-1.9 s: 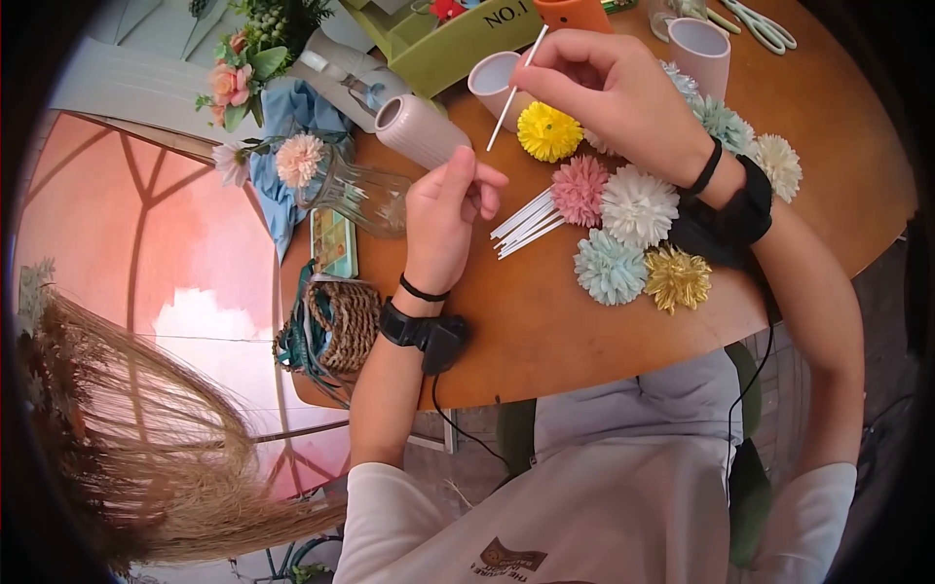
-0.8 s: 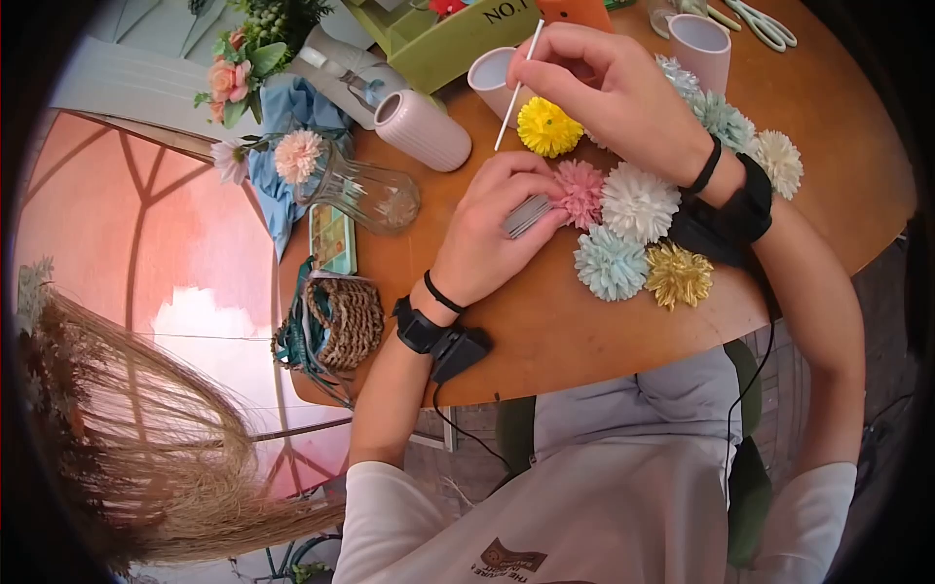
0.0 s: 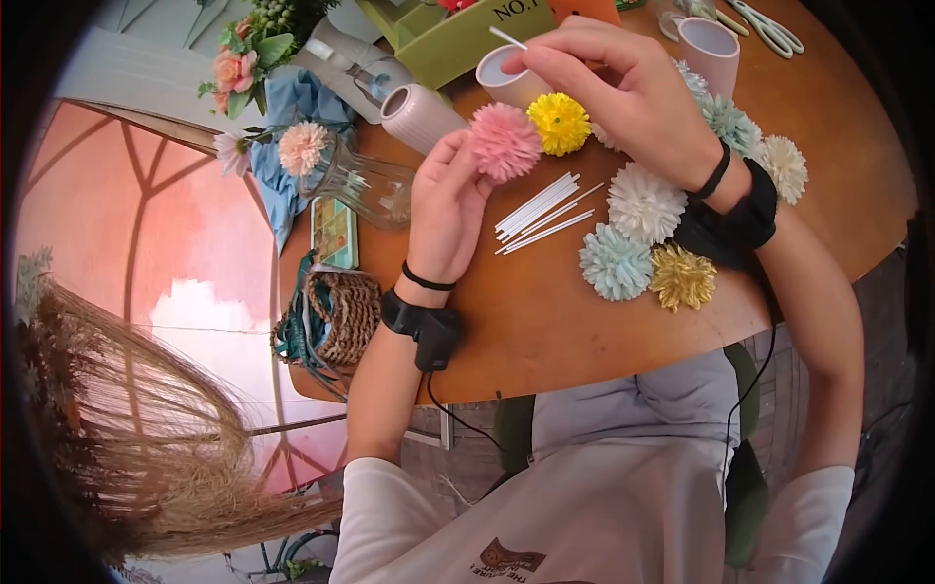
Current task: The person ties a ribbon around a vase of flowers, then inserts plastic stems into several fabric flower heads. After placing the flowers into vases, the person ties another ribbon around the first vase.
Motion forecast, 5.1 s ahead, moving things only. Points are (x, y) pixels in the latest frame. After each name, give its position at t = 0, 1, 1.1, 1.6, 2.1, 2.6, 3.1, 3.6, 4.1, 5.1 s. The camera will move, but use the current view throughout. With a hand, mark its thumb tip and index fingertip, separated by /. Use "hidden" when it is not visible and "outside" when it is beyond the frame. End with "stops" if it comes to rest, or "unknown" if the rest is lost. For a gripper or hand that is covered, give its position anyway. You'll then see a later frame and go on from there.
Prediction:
pink fabric flower head: (504, 142) (495, 132) (493, 125) (477, 127) (480, 130) (491, 158) (496, 157) (487, 140) stops
white plastic stem: (538, 54) (547, 106) (547, 107) (538, 105) (541, 127) (537, 122) (544, 113) (543, 122) (544, 131) (547, 131)
left hand: (472, 150)/(487, 127) (446, 142)/(482, 119) (450, 146)/(480, 115) (453, 146)/(465, 110) (455, 144)/(464, 109) (476, 156)/(491, 123) (462, 147)/(500, 131) (453, 140)/(492, 120) (451, 143)/(489, 125) (454, 142)/(483, 118)
right hand: (539, 67)/(521, 69) (533, 114)/(527, 107) (533, 114)/(527, 107) (532, 111)/(529, 107) (532, 132)/(531, 125) (529, 133)/(524, 125) (534, 121)/(532, 115) (537, 129)/(540, 129) (540, 140)/(544, 139) (545, 142)/(540, 135)

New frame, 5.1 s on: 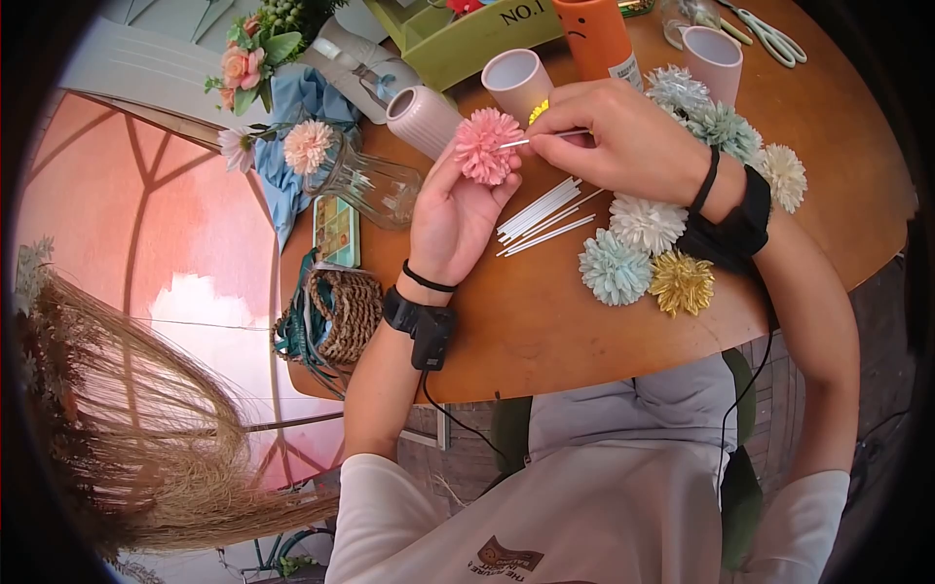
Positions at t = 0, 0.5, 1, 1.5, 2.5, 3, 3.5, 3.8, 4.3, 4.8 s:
pink fabric flower head: (488, 146) (485, 143) (485, 139) (487, 143) (491, 86) (510, 142) (538, 101) (508, 103) (531, 104) (542, 112)
white plastic stem: (551, 137) (553, 136) (551, 132) (556, 140) hidden hidden hidden (516, 184) hidden hidden
left hand: (460, 145)/(488, 122) (462, 143)/(476, 116) (455, 139)/(460, 130) (454, 142)/(458, 135) (504, 161)/(528, 146) (514, 166)/(532, 163) (497, 161)/(512, 150) (488, 167)/(502, 159) (506, 170)/(509, 150) (504, 177)/(504, 161)
right hand: (549, 147)/(544, 141) (553, 143)/(549, 138) (547, 137)/(540, 135) (550, 145)/(539, 142) (537, 101)/(530, 96) (520, 147)/(513, 132) (520, 164)/(523, 148) (529, 183)/(531, 167) (512, 155)/(501, 104) (524, 153)/(506, 109)

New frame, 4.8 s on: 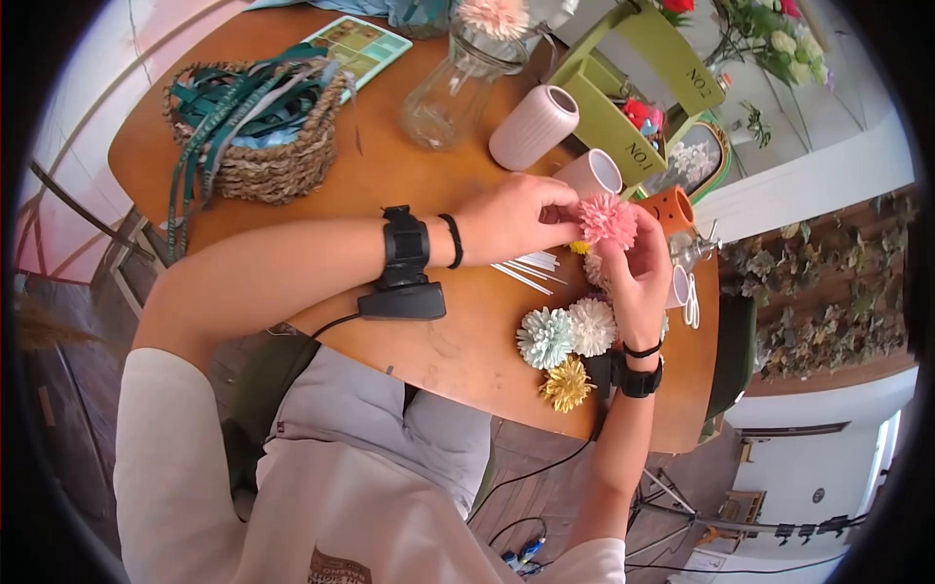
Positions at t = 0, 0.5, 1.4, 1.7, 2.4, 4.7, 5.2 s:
pink fabric flower head: (608, 222) (691, 52) (491, 50) stops
left hand: (581, 236)/(577, 222) (573, 167)/(567, 209) (580, 184)/(563, 216) stops
right hand: (603, 239)/(619, 209) (690, 74)/(697, 54) (661, 70)/(658, 65) (784, 232)/(769, 253) (728, 297)/(723, 316) unknown

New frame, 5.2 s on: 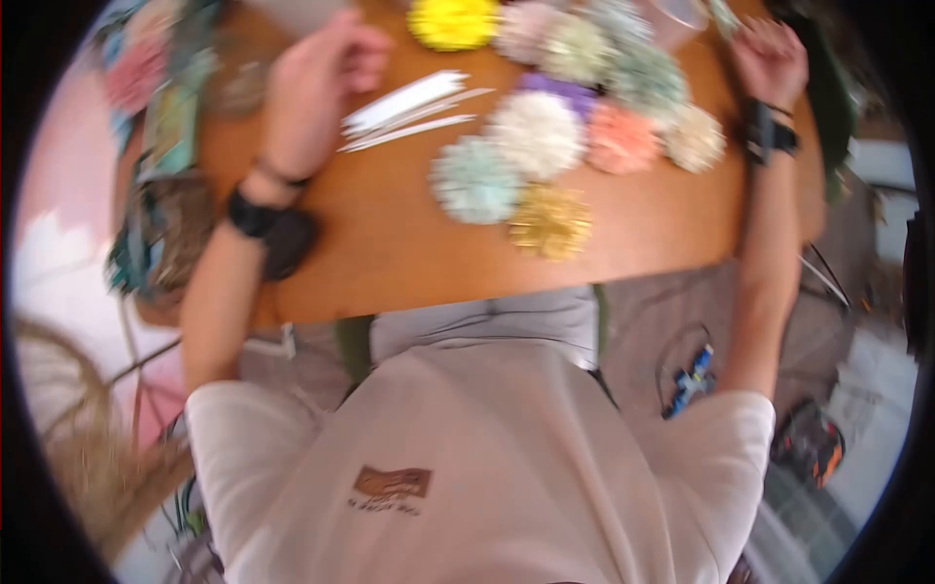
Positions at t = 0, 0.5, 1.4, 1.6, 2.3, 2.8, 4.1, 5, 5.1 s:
left hand: (336, 25)/(371, 41) (339, 5)/(364, 24) (336, 5)/(365, 22) unknown

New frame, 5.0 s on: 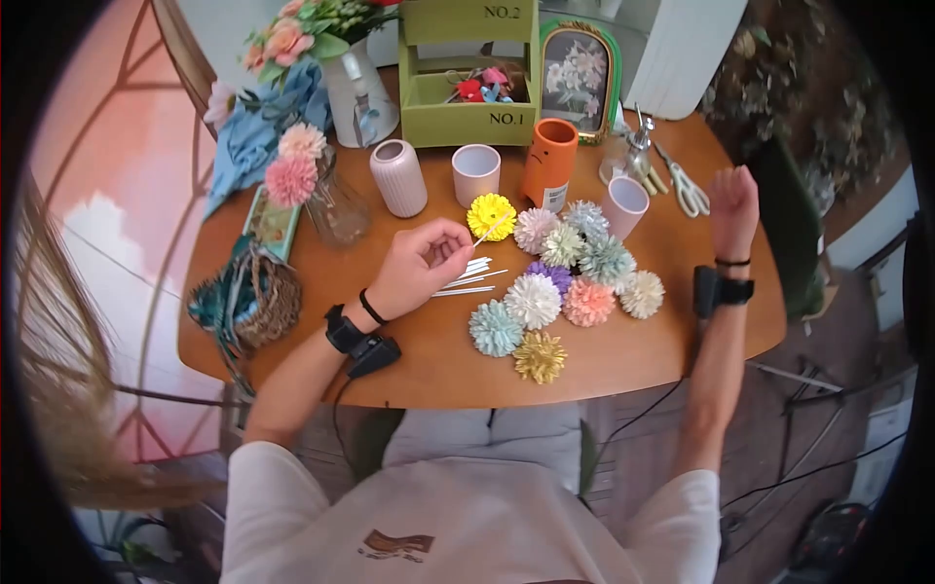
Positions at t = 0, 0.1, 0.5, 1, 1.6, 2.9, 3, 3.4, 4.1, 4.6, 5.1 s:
white fabric flower head: (533, 301) (533, 301) (533, 301) (533, 301) (533, 301) (464, 234) (469, 243) (467, 255) (467, 258) (470, 256) (487, 261)
white plastic stem: (476, 244) (477, 249) (478, 252) (578, 171) (565, 186) (533, 231) (540, 233) (536, 243) (530, 249) stops
left hand: (468, 252)/(467, 247) (469, 256)/(468, 251) (469, 262)/(470, 252) (502, 358)/(531, 349) (502, 311)/(542, 297) (443, 231)/(451, 215) (448, 238)/(455, 222) (450, 245)/(456, 227) (450, 247)/(456, 229) (449, 246)/(455, 233) (456, 256)/(463, 244)
right hand: (738, 167)/(736, 198) (715, 170)/(710, 193) (502, 245)/(491, 235) (601, 165)/(581, 160) (590, 185)/(565, 178) (532, 242)/(529, 232) (537, 239)/(537, 233) (534, 248)/(536, 241) (529, 255)/(531, 247) (529, 253)/(531, 247) (522, 262)/(524, 254)

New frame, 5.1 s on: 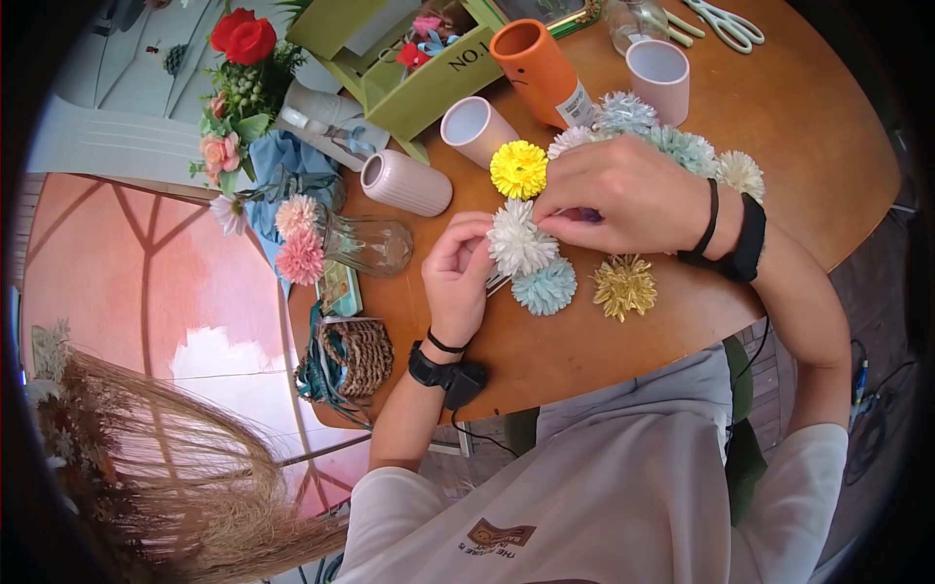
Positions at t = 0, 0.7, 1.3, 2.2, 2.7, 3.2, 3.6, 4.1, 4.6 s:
white fabric flower head: (520, 238) (484, 225) (459, 194) (418, 126) (388, 202) (403, 183) (305, 181) (257, 217) (305, 225)
white plastic stem: (564, 212) (542, 193) (533, 173) (489, 137) (441, 235) (379, 234) (337, 234) (295, 235) hidden
left hand: (490, 243)/(490, 228) (452, 228)/(454, 210) (493, 238)/(505, 224) (484, 239)/(496, 212) (421, 243)/(445, 214) (439, 234)/(459, 213) (412, 233)/(434, 210) (432, 225)/(445, 205) (432, 222)/(444, 202)
right hand: (556, 224)/(554, 213) (554, 196)/(552, 184) (545, 177)/(555, 172) (491, 120)/(501, 169) (452, 243)/(450, 243) (386, 259)/(350, 183) (310, 203)/(301, 156) (266, 238)/(260, 186) (268, 210)/(272, 175)

